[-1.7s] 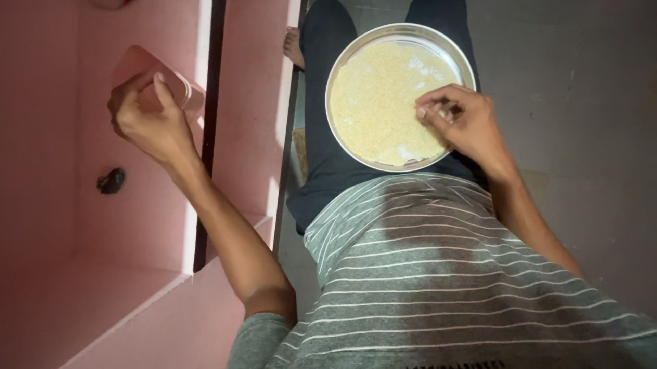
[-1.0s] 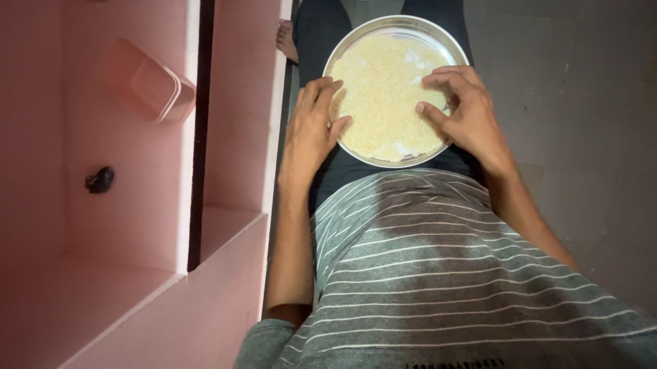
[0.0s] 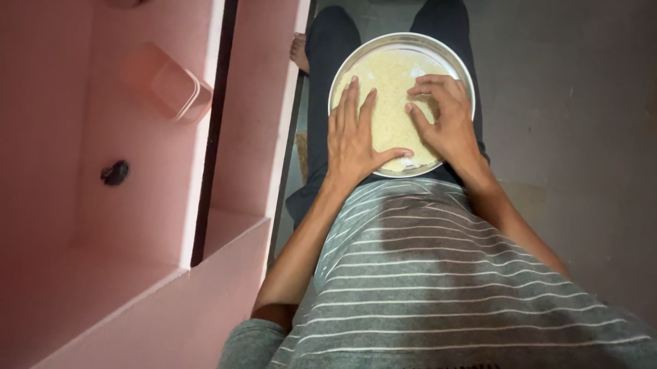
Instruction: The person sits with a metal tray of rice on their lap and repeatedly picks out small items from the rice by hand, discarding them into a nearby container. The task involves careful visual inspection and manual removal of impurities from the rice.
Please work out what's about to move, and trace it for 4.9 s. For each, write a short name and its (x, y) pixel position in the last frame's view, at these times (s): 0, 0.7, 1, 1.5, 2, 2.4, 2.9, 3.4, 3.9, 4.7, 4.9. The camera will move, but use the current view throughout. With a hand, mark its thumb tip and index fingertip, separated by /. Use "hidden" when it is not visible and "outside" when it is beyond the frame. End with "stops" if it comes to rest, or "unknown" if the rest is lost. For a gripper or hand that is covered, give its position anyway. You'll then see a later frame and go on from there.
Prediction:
left hand: (409, 155)/(371, 93) (406, 165)/(374, 95) (408, 160)/(373, 94) (406, 155)/(372, 90) (403, 160)/(374, 92) (402, 161)/(372, 91) (405, 161)/(367, 88) (400, 163)/(377, 102) (389, 139)/(393, 116) (388, 131)/(388, 121) (383, 129)/(382, 122)
right hand: (409, 109)/(413, 95) (411, 104)/(417, 82) (411, 103)/(415, 83) (407, 108)/(409, 89) (406, 110)/(409, 91) (406, 109)/(409, 92) (409, 111)/(412, 95) (404, 148)/(401, 100) (398, 142)/(388, 118) (419, 109)/(408, 102) (416, 110)/(418, 99)

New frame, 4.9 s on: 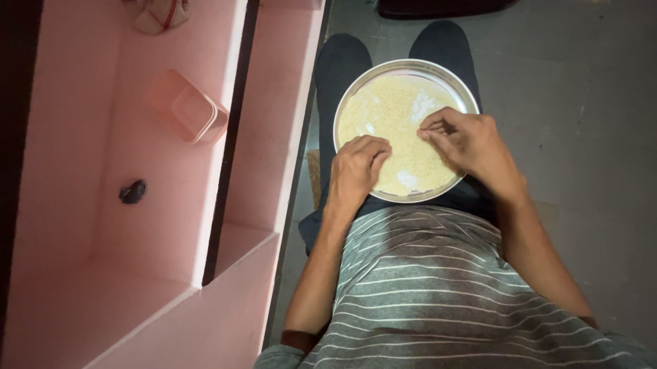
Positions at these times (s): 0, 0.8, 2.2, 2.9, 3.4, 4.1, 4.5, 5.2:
left hand: (388, 152)/(387, 146) (382, 148)/(387, 138) (380, 145)/(385, 136) (384, 146)/(387, 137) (393, 152)/(392, 140) (400, 160)/(399, 145) (400, 160)/(404, 146) (396, 153)/(397, 146)
right hand: (420, 136)/(422, 124) (403, 158)/(398, 147) (402, 170)/(401, 161) (403, 156)/(404, 150) (414, 154)/(414, 148) (409, 151)/(413, 143) (407, 153)/(408, 146) (404, 154)/(407, 148)

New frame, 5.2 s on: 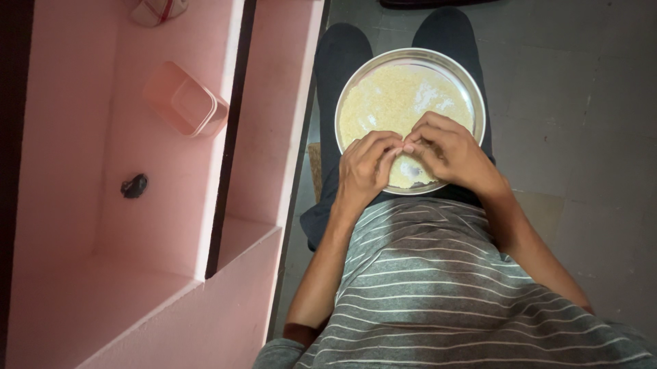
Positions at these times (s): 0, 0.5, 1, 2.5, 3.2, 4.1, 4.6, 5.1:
left hand: (399, 149)/(399, 142) (402, 151)/(392, 143) (404, 172)/(404, 164) (369, 135)/(377, 123) (378, 137)/(381, 124) (397, 170)/(392, 134) (395, 164)/(392, 137) (395, 162)/(392, 138)
right hand: (407, 150)/(410, 144) (412, 152)/(413, 143) (411, 150)/(412, 142) (414, 142)/(414, 134) (433, 127)/(429, 118) (411, 158)/(401, 130) (425, 133)/(415, 118) (419, 142)/(417, 132)

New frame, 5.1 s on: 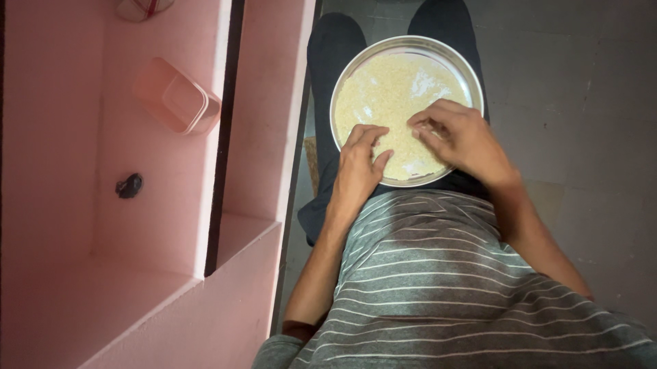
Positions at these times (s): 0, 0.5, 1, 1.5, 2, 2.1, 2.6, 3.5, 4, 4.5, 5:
left hand: (391, 153)/(387, 128) (382, 143)/(385, 123) (388, 144)/(392, 124) (382, 138)/(386, 122) (384, 135)/(385, 120) (386, 136)/(387, 119) (386, 139)/(387, 118) (388, 138)/(388, 121) (382, 129)/(382, 119) (241, 98)/(237, 89) (172, 102)/(167, 94)

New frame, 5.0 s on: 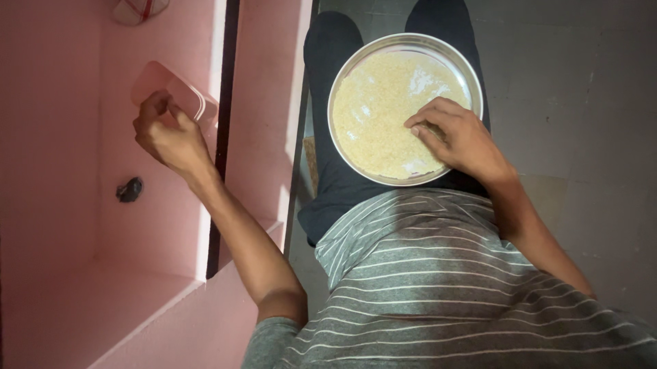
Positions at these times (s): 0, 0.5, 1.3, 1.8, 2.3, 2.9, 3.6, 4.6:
left hand: (172, 102)/(166, 95) (248, 97)/(246, 89) (379, 132)/(377, 119) (376, 130)/(376, 120) (387, 159)/(376, 118) (394, 159)/(387, 121) (395, 153)/(392, 123) (396, 154)/(393, 125)
right hand: (417, 132)/(410, 124) (399, 172)/(399, 113) (411, 133)/(403, 121) (419, 130)/(429, 126) (436, 161)/(435, 100) (420, 148)/(415, 119) (429, 114)/(413, 106) (418, 110)/(411, 102)

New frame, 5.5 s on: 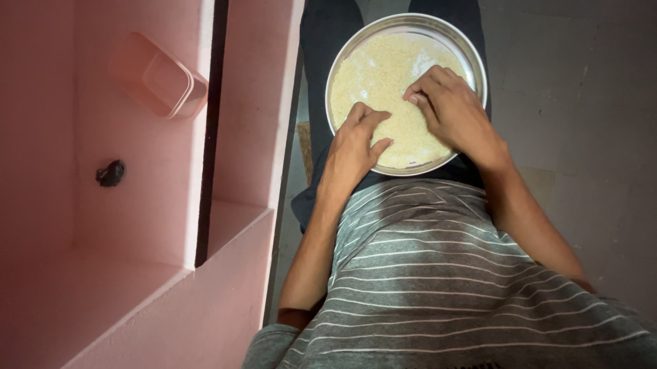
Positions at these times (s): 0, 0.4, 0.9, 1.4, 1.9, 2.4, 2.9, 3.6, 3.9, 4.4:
left hand: (390, 144)/(387, 113) (391, 144)/(388, 114) (393, 144)/(389, 114) (391, 123)/(388, 115) (385, 117)/(387, 103) (400, 123)/(401, 105) (400, 125)/(400, 117) (397, 124)/(397, 115) (403, 131)/(404, 121) (402, 127)/(403, 115)
right hand: (409, 98)/(411, 93) (409, 101)/(411, 96) (415, 97)/(418, 91) (415, 104)/(421, 104) (426, 95)/(430, 99) (405, 119)/(408, 111) (408, 121)/(407, 115) (403, 130)/(398, 108) (405, 130)/(398, 109) (413, 117)/(405, 107)

